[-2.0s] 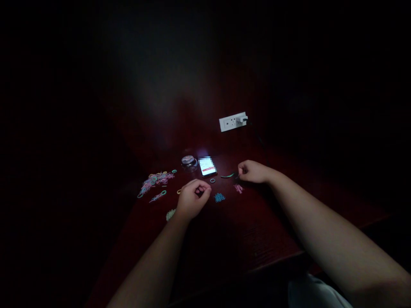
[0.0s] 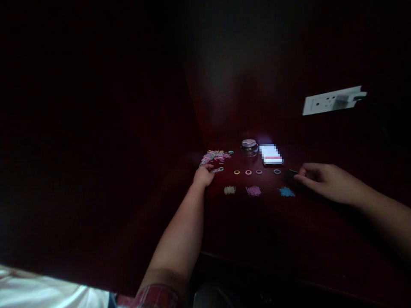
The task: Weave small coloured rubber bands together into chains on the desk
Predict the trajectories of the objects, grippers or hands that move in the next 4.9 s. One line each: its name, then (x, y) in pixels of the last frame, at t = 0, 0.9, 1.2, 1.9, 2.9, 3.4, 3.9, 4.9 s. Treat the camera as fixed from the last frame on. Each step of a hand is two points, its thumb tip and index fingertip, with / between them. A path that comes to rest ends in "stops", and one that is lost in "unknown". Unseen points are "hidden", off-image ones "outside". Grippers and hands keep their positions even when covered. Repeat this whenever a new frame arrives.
small tangle of pastel rubber bands: (215, 171) (215, 165) (233, 165) (276, 178) (274, 180) (274, 182) (272, 184) (266, 187)
left hand: (214, 173)/(214, 168) (215, 165)/(214, 162) (235, 166)/(232, 161) (274, 179)/(268, 173) (269, 181)/(269, 182) (267, 183)/(267, 185) (266, 182)/(265, 185) (259, 184)/(260, 186)
right hand: (295, 177)/(302, 182) (293, 179)/(301, 184) (287, 181)/(293, 185) (278, 183)/(277, 183) (278, 184)/(276, 185) (280, 185)/(278, 187) (282, 186)/(282, 187) (279, 190)/(279, 193)

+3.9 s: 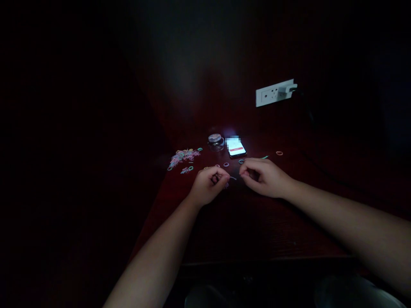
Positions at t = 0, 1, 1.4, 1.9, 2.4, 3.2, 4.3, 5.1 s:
small tangle of pastel rubber bands: (232, 178) (228, 181) (219, 181) (220, 181) (219, 182) (220, 181) hidden hidden
left hand: (229, 177)/(229, 179) (224, 179)/(225, 180) (219, 181)/(220, 182) (219, 181)/(221, 181) (216, 184)/(220, 180) (217, 181)/(221, 180) (214, 181)/(215, 183) (219, 190)/(222, 180)
right hand: (243, 178)/(243, 178) (241, 181)/(242, 184) (241, 184)/(243, 186) (241, 185)/(245, 187) (241, 186)/(246, 188) (241, 186)/(246, 188) (238, 185)/(226, 182) (239, 185)/(225, 180)

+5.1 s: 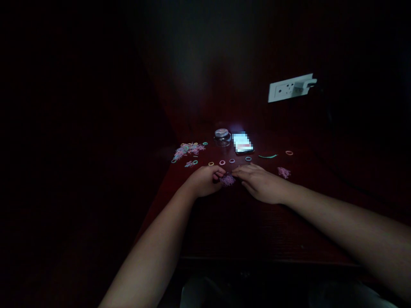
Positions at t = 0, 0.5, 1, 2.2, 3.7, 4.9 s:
left hand: (223, 186)/(227, 176) (228, 188)/(227, 176) (227, 188)/(226, 178) (227, 187)/(226, 178) (220, 187)/(220, 175) (185, 167)/(185, 165)
right hand: (244, 183)/(230, 176) (244, 182)/(229, 169) (242, 181)/(229, 172) (244, 179)/(232, 177) (240, 180)/(235, 177) (249, 173)/(243, 168)

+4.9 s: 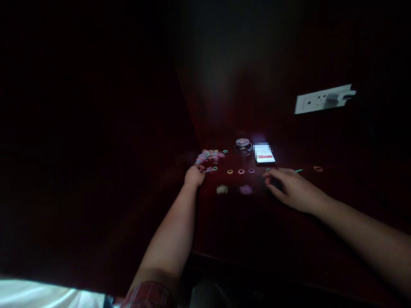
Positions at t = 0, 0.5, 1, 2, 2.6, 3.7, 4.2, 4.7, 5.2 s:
tangled blue and purple rubber bands: (207, 170) (206, 169) (219, 167) (273, 171) (274, 173) (275, 175) stops
left hand: (205, 172)/(205, 170) (205, 169)/(205, 170) (217, 166)/(217, 168) (270, 173)/(272, 174) (269, 174)/(272, 172) (272, 176)/(273, 175) (271, 176)/(272, 174) (271, 178)/(271, 177) (271, 177)/(272, 177)
right hand: (270, 185)/(264, 180) (269, 185)/(264, 180) (268, 186)/(265, 183) (279, 175)/(276, 175) (281, 176)/(278, 176) (279, 179)/(276, 177) (280, 179)/(279, 179) (281, 176)/(280, 178) (276, 179)/(274, 179)

